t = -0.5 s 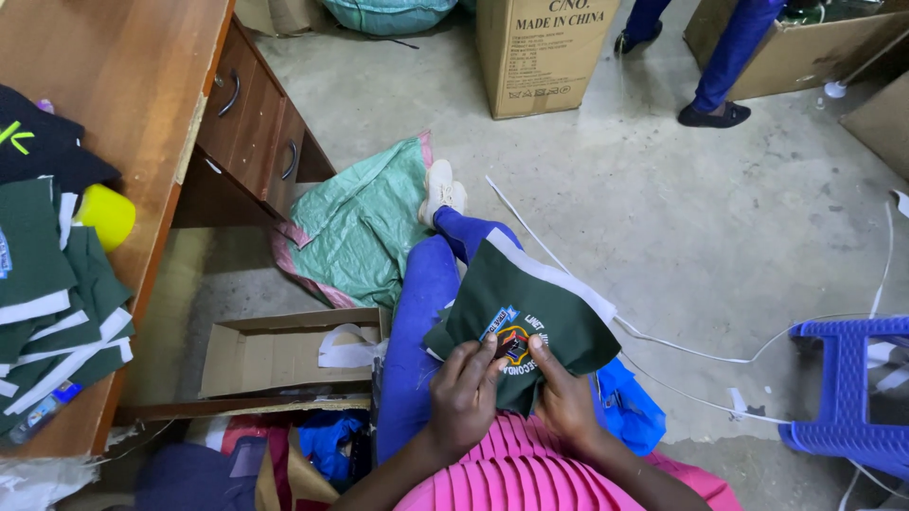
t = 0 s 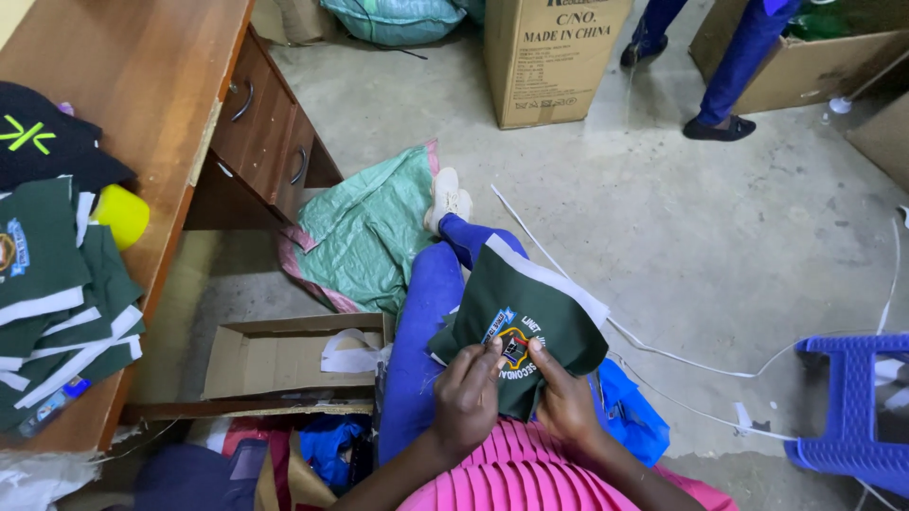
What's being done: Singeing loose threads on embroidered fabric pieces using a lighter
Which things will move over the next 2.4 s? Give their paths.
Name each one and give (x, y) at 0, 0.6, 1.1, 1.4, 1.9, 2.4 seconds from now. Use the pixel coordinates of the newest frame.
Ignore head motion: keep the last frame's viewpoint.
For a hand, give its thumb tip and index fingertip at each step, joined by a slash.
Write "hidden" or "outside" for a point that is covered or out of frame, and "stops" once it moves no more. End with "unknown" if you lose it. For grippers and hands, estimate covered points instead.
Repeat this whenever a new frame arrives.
dark green embroidered fabric piece with white edge: (521, 326) (505, 345) (523, 324) (524, 329) (535, 324) (504, 354)
left hand: (495, 359)/(500, 343) (500, 380)/(527, 376) (482, 385)/(502, 382) (503, 394)/(524, 381) (484, 368)/(477, 325) (466, 341)/(451, 309)
right hand: (533, 343)/(529, 314) (541, 334)/(508, 354) (560, 319)/(524, 314) (560, 322)/(529, 317) (564, 324)/(545, 315) (509, 364)/(508, 324)

